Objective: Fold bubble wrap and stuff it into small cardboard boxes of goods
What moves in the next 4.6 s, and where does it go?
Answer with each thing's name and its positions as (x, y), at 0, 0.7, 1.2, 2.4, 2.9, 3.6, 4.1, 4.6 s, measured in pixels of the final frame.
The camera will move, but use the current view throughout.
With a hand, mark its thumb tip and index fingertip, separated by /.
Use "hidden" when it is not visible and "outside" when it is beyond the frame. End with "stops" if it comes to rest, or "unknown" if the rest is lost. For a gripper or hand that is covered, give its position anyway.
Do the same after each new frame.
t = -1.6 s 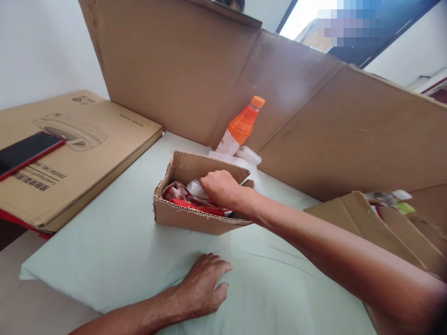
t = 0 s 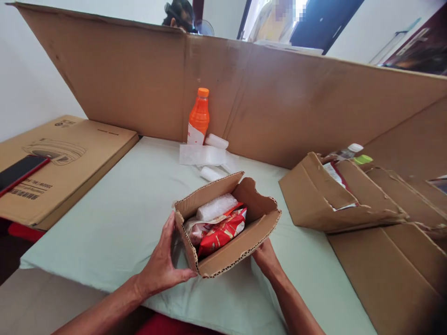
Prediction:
small cardboard box with red snack packet: (227, 228) (103, 160) hidden (129, 125) stops
small cardboard box with white and blue packets: (325, 197) (325, 197) (325, 197) (318, 198) (293, 237) (218, 203) (190, 189) (191, 189)
bubble wrap roll: (217, 207) (111, 150) hidden hidden hidden hidden hidden hidden
left hand: (193, 269)/(172, 216) (111, 196)/(67, 176) unknown
right hand: (241, 235)/(241, 223) (157, 180)/(162, 158) (155, 196)/(149, 186) (332, 196)/(342, 192) (362, 280)/(354, 272) (266, 224)/(246, 215) (242, 170)/(237, 169) (229, 152)/(230, 155)

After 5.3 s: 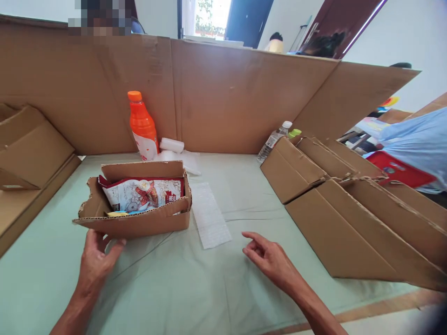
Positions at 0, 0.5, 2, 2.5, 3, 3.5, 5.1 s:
small cardboard box with white and blue packets: (138, 200) (146, 194) (146, 194) (146, 194) (150, 193) (146, 189) outside
bubble wrap piece: (209, 215) (206, 220) (195, 255) (192, 286) (147, 179) (145, 195) hidden
left hand: (127, 236)/(111, 223) (133, 242)/(110, 220) (181, 274)/(173, 249) (188, 287)/(180, 249) (124, 213)/(98, 196) (126, 219)/(103, 203) outside
right hand: (243, 249)/(236, 237) (222, 243)/(213, 242) (207, 270)/(199, 265) (204, 292)/(200, 271) (157, 173)/(159, 176) (155, 179)/(156, 182) (94, 228)/(84, 211)

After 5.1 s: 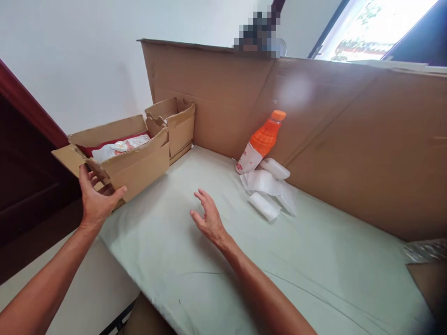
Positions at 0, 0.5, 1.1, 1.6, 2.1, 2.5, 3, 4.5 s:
small cardboard box with white and blue packets: (119, 158) hidden hidden (154, 162) stops
small cardboard box with white carton: outside outside outside outside outside (294, 287) (197, 210) (220, 205)
bubble wrap strip: (264, 206) (264, 206) (264, 206) (264, 206) (264, 206) (264, 206) (264, 206) (296, 298)
right hand: (194, 212)/(194, 194) (199, 223)/(195, 213) (312, 301)/(309, 287) outside outside outside/(339, 324) (269, 234)/(272, 219) outside/(305, 334)

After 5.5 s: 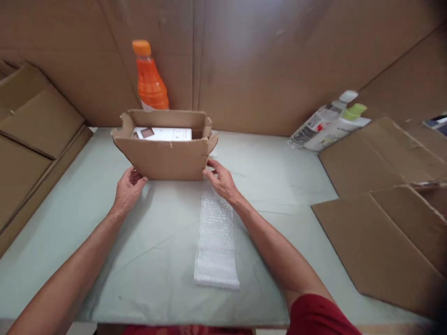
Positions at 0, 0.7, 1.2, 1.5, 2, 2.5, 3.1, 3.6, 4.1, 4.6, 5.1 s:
bubble wrap strip: (217, 237) (213, 234) (215, 248) (217, 245) (222, 225) (222, 221) (223, 221) (217, 224) (216, 235) (216, 237) (202, 265)
left hand: (148, 177)/(141, 167) (194, 291)/(204, 264) (202, 253)/(211, 240) (203, 278)/(213, 251) (192, 304)/(215, 273) (198, 260)/(204, 233) (206, 269)/(216, 248) (209, 264)/(212, 243) (204, 260)/(205, 238) (199, 244)/(202, 225) (201, 271)/(191, 234)
right hand: (204, 170)/(202, 160) (231, 268)/(222, 247) (238, 287)/(233, 270) (229, 209)/(230, 210) (244, 248)/(233, 233) (235, 262)/(231, 260) (230, 265)/(221, 261) (230, 266)/(223, 259) (225, 275)/(218, 265) (226, 269)/(219, 256) (223, 275)/(223, 250)

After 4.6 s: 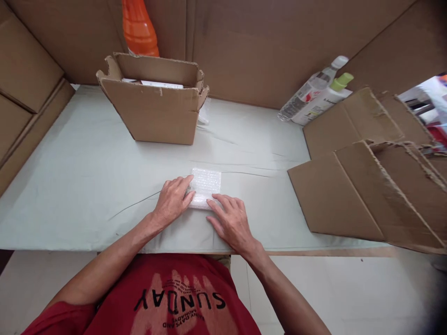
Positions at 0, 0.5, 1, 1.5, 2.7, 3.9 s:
small cardboard box with white carton: (156, 100) (156, 100) (156, 100) (156, 99) (141, 124) (140, 149)
bubble wrap strip: (205, 189) (192, 207) (196, 194) (224, 79) (193, 123) (179, 152)
left hand: (190, 192)/(193, 179) (190, 208)/(183, 186) (172, 190)/(165, 169) (138, 106)/(149, 111) (133, 145)/(144, 151) (106, 164)/(105, 149)
right hand: (211, 211)/(207, 201) (209, 210)/(210, 194) (208, 195)/(208, 190) (241, 69)/(244, 73) (191, 120)/(191, 124) (176, 190)/(179, 174)

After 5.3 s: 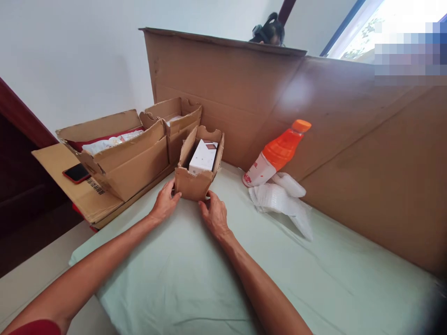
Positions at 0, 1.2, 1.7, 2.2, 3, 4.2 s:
small cardboard box with white carton: (199, 165) (202, 165) (197, 155) (196, 151) stops
left hand: (181, 193)/(180, 179) (188, 227)/(190, 213) (198, 193)/(188, 175) (199, 219)/(197, 202) outside unknown
right hand: (202, 202)/(204, 192) (201, 294)/(200, 276) unknown

